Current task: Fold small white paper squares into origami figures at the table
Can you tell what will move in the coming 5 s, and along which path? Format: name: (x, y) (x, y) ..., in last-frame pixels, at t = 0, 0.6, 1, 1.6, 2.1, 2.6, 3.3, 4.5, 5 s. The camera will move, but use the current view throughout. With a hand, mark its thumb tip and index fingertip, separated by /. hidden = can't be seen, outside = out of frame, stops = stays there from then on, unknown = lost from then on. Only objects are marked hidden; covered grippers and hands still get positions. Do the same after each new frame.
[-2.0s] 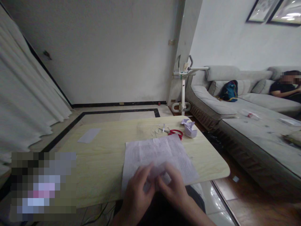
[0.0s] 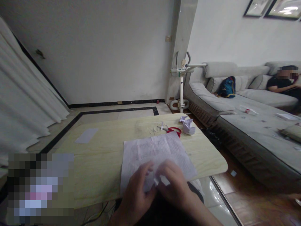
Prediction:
left hand: (152, 182)/(151, 165) (150, 182)/(155, 170) (152, 180)/(154, 170) (147, 177)/(152, 170) (144, 176)/(152, 175) (144, 178)/(153, 176) (149, 177)/(153, 175) (149, 179)/(153, 176) (148, 176)/(150, 172)
right hand: (163, 177)/(157, 179) (159, 176)/(159, 179) (160, 177)/(159, 178) (164, 178)/(155, 174) (160, 182)/(152, 176) (158, 170)/(159, 175) (157, 179)/(154, 172) (159, 184)/(151, 183) (158, 185)/(149, 181)

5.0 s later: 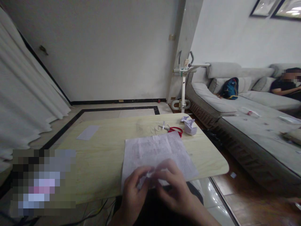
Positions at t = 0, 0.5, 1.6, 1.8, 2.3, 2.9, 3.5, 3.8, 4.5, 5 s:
left hand: (149, 175)/(151, 170) (151, 177)/(153, 171) (149, 177)/(153, 172) (154, 179)/(154, 175) (153, 177)/(157, 176) (152, 177)/(156, 174) (154, 179)/(159, 175) (153, 179)/(159, 176) (153, 176)/(156, 179) (153, 178)/(157, 177)
right hand: (159, 184)/(151, 179) (160, 187)/(152, 182) (159, 174)/(160, 177) (158, 172)/(160, 176) (156, 174)/(157, 175) (156, 174)/(157, 175) (159, 177)/(159, 177) (159, 175)/(156, 177) (159, 175)/(157, 178) (159, 177)/(158, 181)

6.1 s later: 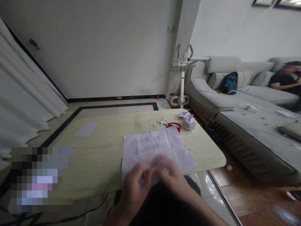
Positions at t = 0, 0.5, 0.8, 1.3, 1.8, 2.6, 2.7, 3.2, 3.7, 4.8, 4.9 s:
left hand: (151, 171)/(153, 172) (152, 171)/(155, 172) (152, 171)/(154, 173) (152, 169)/(153, 174) (149, 168)/(150, 172) (149, 166)/(149, 164) (149, 166)/(151, 168) (148, 168)/(148, 175) (149, 169)/(150, 177) (144, 161)/(147, 171) (146, 161)/(147, 168)
right hand: (157, 170)/(159, 176) (157, 169)/(155, 173) (156, 171)/(154, 173) (157, 171)/(156, 174) (152, 173)/(153, 168) (155, 167)/(151, 166) (155, 168)/(151, 167) (154, 170)/(151, 172) (153, 170)/(150, 172) (157, 180)/(149, 168) (154, 177)/(150, 165)

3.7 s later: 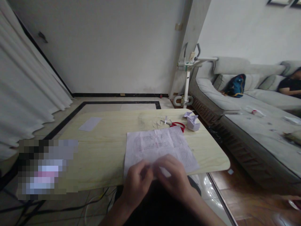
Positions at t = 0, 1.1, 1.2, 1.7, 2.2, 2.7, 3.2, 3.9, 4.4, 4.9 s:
small white paper square: (157, 169) (155, 170) (155, 169) (156, 167) (155, 167) (157, 167) (160, 173) (157, 167) (157, 172) (161, 180)
left hand: (152, 167)/(152, 175) (148, 158)/(150, 168) (150, 158)/(151, 166) (148, 160)/(151, 159) (153, 165)/(152, 173) (156, 169)/(157, 175) (160, 172)/(161, 186) (156, 170)/(153, 185) (152, 169)/(149, 182) (157, 175)/(155, 188)
right hand: (157, 168)/(153, 170) (160, 178)/(153, 166) (158, 175)/(153, 163) (157, 168)/(156, 166) (159, 162)/(161, 167) (159, 162)/(163, 171) (161, 163)/(168, 173) (159, 163)/(166, 175) (159, 166)/(165, 175) (161, 168)/(168, 178)

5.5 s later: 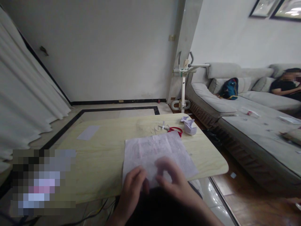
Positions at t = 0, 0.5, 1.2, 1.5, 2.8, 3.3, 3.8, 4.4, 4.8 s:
left hand: (146, 170)/(145, 178) (144, 174)/(144, 173) (150, 175)/(152, 178) (145, 173)/(148, 175) (145, 175)/(147, 175) (146, 173)/(147, 177) (147, 173)/(149, 173) (148, 172)/(149, 171) (148, 171)/(151, 173)
right hand: (157, 176)/(156, 167) (155, 174)/(155, 177) (158, 169)/(159, 175) (157, 171)/(157, 166) (157, 174)/(159, 176) (158, 173)/(159, 177) (156, 173)/(156, 167) (155, 169)/(154, 169) (155, 170)/(155, 168)

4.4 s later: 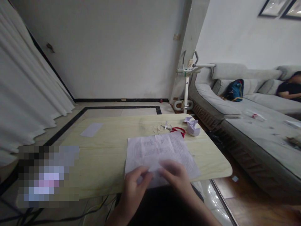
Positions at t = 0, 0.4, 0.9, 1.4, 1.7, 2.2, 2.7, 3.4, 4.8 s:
small white paper square: (155, 173) (156, 174) (156, 173) (157, 174) (156, 173) (153, 176) (154, 179) (152, 181) (157, 178)
left hand: (150, 171)/(151, 170) (151, 170)/(154, 172) (150, 169)/(152, 176) (152, 172)/(152, 178) (148, 168)/(148, 180) (146, 168)/(146, 184) (147, 173)/(142, 186) (144, 172)/(144, 187) (153, 174)/(154, 182)
right hand: (158, 168)/(156, 168) (158, 169)/(157, 167) (158, 167)/(159, 173) (159, 166)/(159, 171) (160, 166)/(160, 166) (160, 175)/(156, 174) (157, 189)/(147, 173) (155, 190)/(144, 176) (157, 170)/(155, 175)

